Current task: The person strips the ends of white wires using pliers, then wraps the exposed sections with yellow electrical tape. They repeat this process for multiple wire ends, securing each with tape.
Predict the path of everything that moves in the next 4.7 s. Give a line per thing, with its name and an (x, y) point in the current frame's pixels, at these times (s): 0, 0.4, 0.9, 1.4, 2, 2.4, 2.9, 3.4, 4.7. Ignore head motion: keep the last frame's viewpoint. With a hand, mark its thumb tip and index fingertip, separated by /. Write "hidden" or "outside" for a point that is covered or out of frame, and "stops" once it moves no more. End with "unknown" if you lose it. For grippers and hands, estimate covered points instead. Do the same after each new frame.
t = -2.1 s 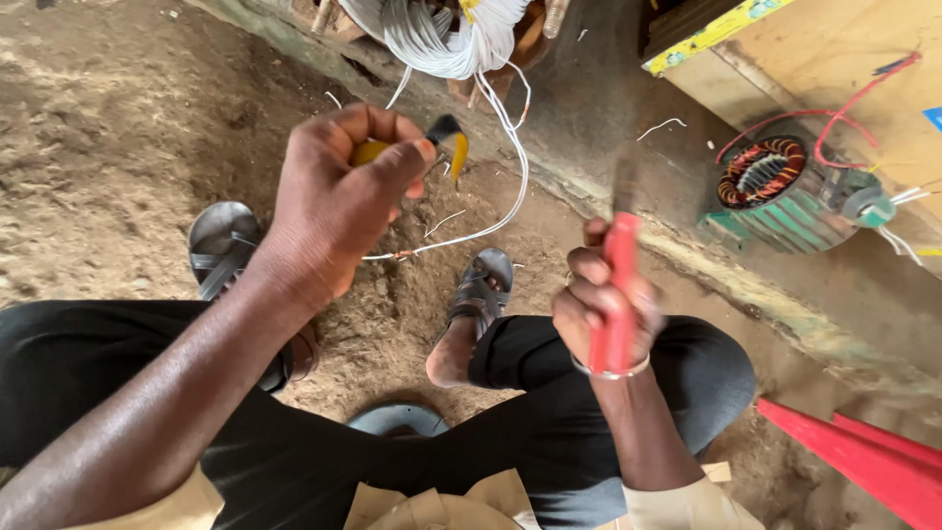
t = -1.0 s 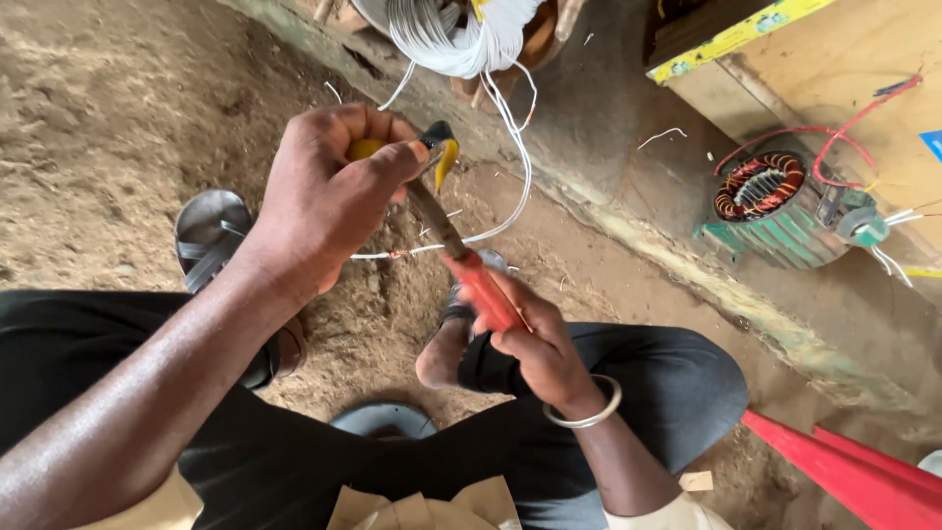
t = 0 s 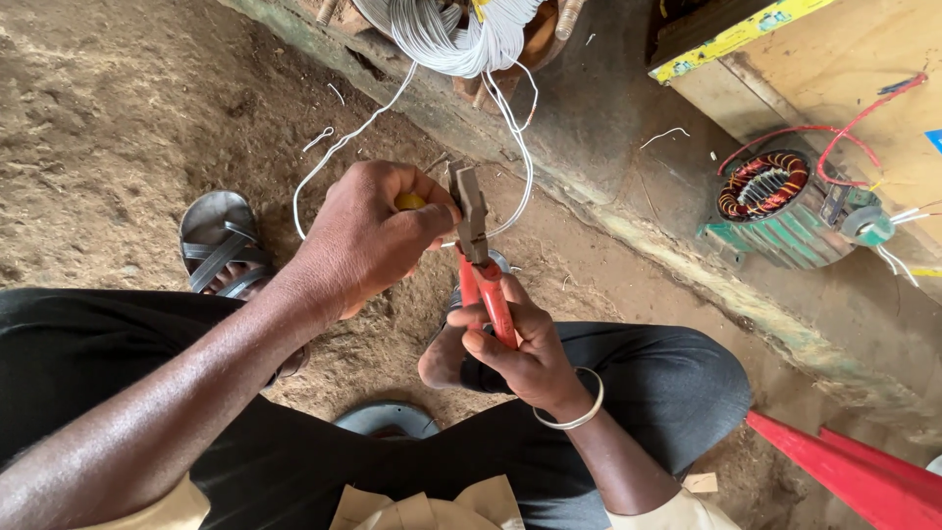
red-handled pliers: (478, 262) (500, 264) (531, 264) (513, 276) (539, 230) (510, 250) (536, 236) (550, 236) (706, 162)
small roll of yellow-and-black tape: (409, 202) (418, 204) (415, 232) (416, 196) (481, 330) (481, 339) (468, 324) (457, 291) (431, 237)
black tape strip with yellow backing: hidden (503, 208) (494, 181) (484, 148) (507, 282) (525, 278) (520, 299) (524, 310) (635, 151)
left hand: (447, 216)/(445, 219) (455, 223)/(452, 226) (451, 268)/(481, 181) (442, 228)/(488, 157) (467, 358)/(527, 331) (481, 373)/(528, 353) (465, 365)/(500, 352) (465, 313)/(506, 310) (461, 250)/(449, 215)
right hand: (467, 343)/(457, 319) (485, 312)/(497, 293) (537, 331)/(524, 337) (539, 360)/(494, 308) (546, 276)/(512, 275) (549, 277)/(499, 241) (548, 286)/(511, 277) (563, 294)/(551, 293) (665, 159)/(664, 166)

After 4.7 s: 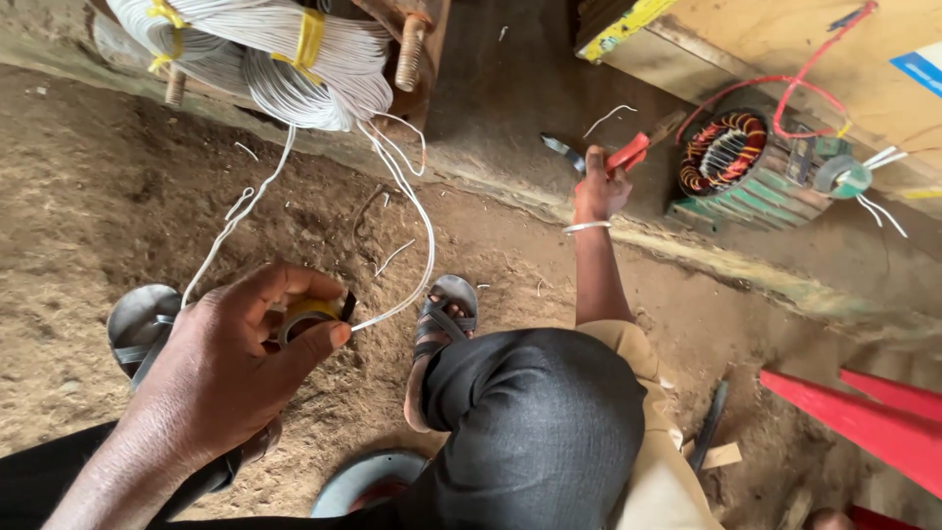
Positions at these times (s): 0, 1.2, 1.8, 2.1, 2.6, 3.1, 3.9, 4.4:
red-handled pliers: (636, 147) (491, 269) (569, 263) (561, 262) (549, 267) (551, 269) (563, 267) (493, 278)
small roll of yellow-and-black tape: (309, 324) (397, 356) (414, 393) (390, 390) (352, 384) hidden hidden (148, 246)
black tape strip with yellow backing: (564, 150) (502, 199) stops
left hand: (342, 332)/(331, 293) (383, 365)/(387, 340) (418, 450)/(412, 423) (398, 392)/(368, 413) (390, 374)/(381, 347) (360, 368)/(372, 336) (365, 345)/(353, 312) (189, 219)/(208, 226)
right hand: (594, 152)/(597, 159) (457, 354)/(451, 320) (555, 307)/(549, 295) (556, 304)/(553, 301) (542, 309)/(529, 300) (546, 311)/(551, 308) (553, 307)/(560, 309) (453, 380)/(469, 296)

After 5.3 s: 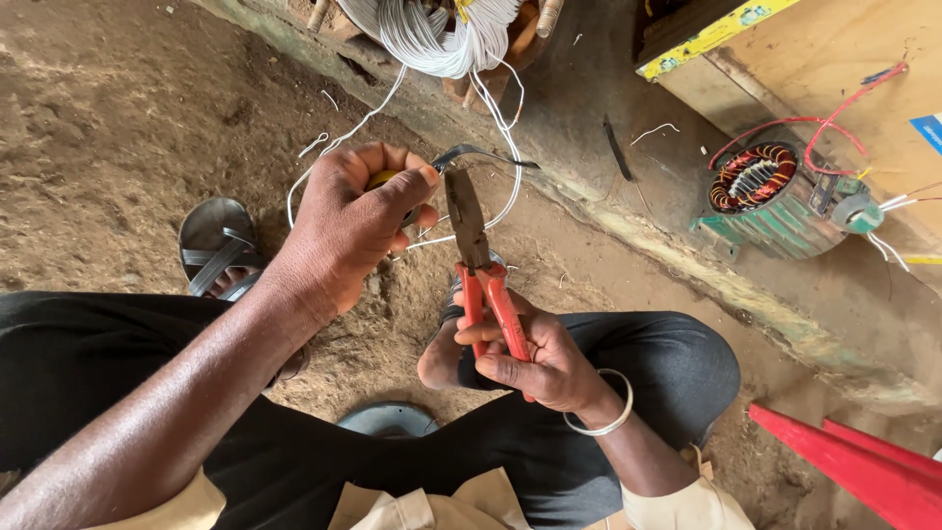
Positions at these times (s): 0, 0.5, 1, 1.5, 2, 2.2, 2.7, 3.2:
red-handled pliers: (480, 274) (479, 272) (481, 269) (496, 261) (529, 258) (610, 247) (622, 240) (562, 363)
small roll of yellow-and-black tape: (384, 181) (390, 188) (386, 180) (429, 206) (425, 210) (445, 263) (374, 299) (403, 291)
black tape strip with yellow backing: hidden hidden hidden (492, 202) hidden hidden hidden (508, 279)
left hand: (428, 177)/(430, 186) (438, 183)/(439, 194) (425, 182)/(433, 191) (448, 227)/(449, 227) (460, 240)/(460, 236) (468, 316)/(489, 266) (389, 347)/(382, 313) (533, 342)/(504, 275)
right hand: (483, 365)/(466, 341) (490, 367)/(465, 318) (488, 367)/(465, 326) (496, 328)/(482, 301) (519, 340)/(524, 341) (562, 330)/(569, 323) (581, 326)/(588, 317) (584, 467)/(549, 426)

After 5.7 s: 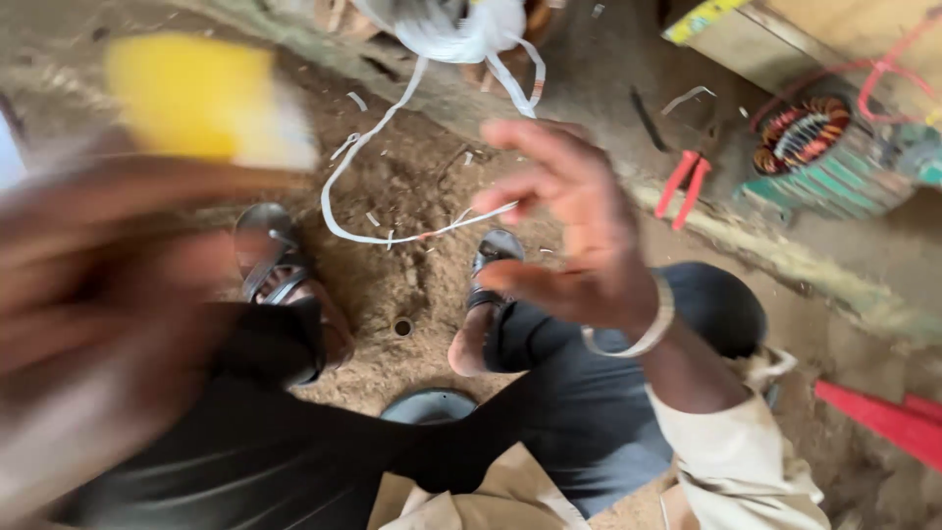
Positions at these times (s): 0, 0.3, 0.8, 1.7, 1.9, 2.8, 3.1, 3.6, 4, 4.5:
roll of yellow electrical tape: (206, 103) (491, 170) (509, 200) (503, 223) (530, 173) (431, 242) (446, 237) (454, 258) (468, 274) (468, 269)
spliced white wire loop: (422, 236) (422, 236) (422, 236) (422, 236) (422, 236) (409, 236) (435, 238) (450, 235) (446, 240) (454, 250)
black tape strip with yellow backing: hidden (461, 177) (446, 239) (477, 256) (488, 259) (375, 235) (416, 248) (422, 244) (415, 243) (436, 264)
left hand: (159, 265)/(167, 203) (483, 196)/(488, 181) (470, 246)/(466, 196) (488, 260)/(464, 219) (483, 248)/(484, 222) (372, 241)/(378, 239) (405, 251)/(417, 230) (415, 255)/(433, 233) (411, 241)/(418, 232) (419, 269)/(430, 248)
right hand: (493, 279)/(532, 145) (493, 218)/(507, 152) (500, 242)/(507, 218) (483, 276)/(488, 179) (511, 205)/(533, 139) (432, 267)/(435, 255) (437, 271)/(442, 226) (447, 289)/(440, 224) (481, 262)/(442, 254) (469, 255)/(456, 212)

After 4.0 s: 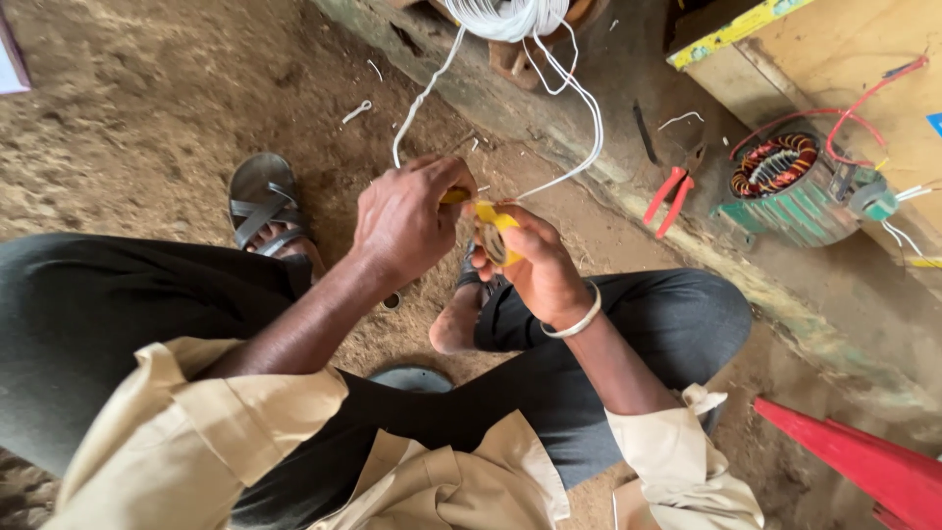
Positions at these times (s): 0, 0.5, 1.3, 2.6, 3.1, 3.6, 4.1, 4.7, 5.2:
roll of yellow electrical tape: (497, 238) (495, 236) (488, 238) (488, 229) (485, 227) (493, 241) (506, 175) (533, 205) (524, 236)
black tape strip with yellow backing: (455, 196) (471, 221) (469, 219) (470, 226) (465, 224) (461, 222) (463, 219) (457, 214) (460, 205)
left hand: (452, 194)/(460, 186) (454, 223)/(468, 205) (461, 219)/(477, 194) (444, 221)/(474, 195) (446, 217)/(481, 196) (445, 219)/(460, 195) (452, 216)/(457, 193) (471, 208)/(460, 187) (476, 214)/(460, 197)
right hand: (519, 225)/(478, 212) (504, 219)/(497, 176) (502, 231)/(507, 165) (499, 232)/(512, 164) (538, 207)/(518, 175) (576, 217)/(533, 185) (577, 217)/(527, 190) (581, 203)/(528, 183) (541, 218)/(510, 188)

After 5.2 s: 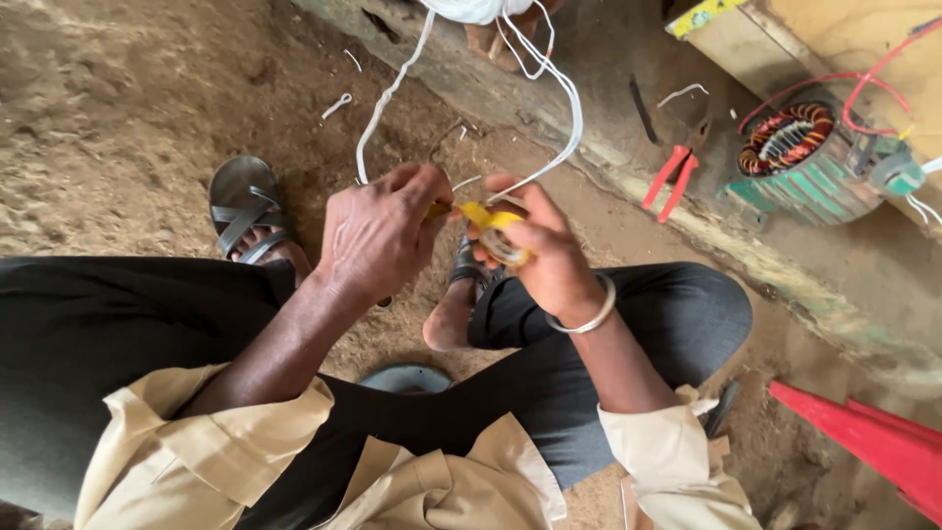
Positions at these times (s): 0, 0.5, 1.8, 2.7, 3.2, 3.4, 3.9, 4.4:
roll of yellow electrical tape: (503, 238) (491, 236) (486, 229) (522, 233) (469, 196) (483, 209) (474, 207) (496, 220)
left hand: (452, 219)/(436, 202) (458, 223)/(464, 202) (441, 218)/(465, 200) (436, 224)/(453, 209) (434, 242)/(454, 208) (435, 242)/(453, 207) (427, 216)/(442, 197) (420, 207)/(426, 202)
right hand: (518, 220)/(487, 189) (500, 233)/(485, 185) (494, 230)/(493, 168) (531, 218)/(514, 189) (485, 229)/(485, 147) (491, 229)/(497, 141) (548, 212)/(515, 170) (503, 239)/(480, 225)

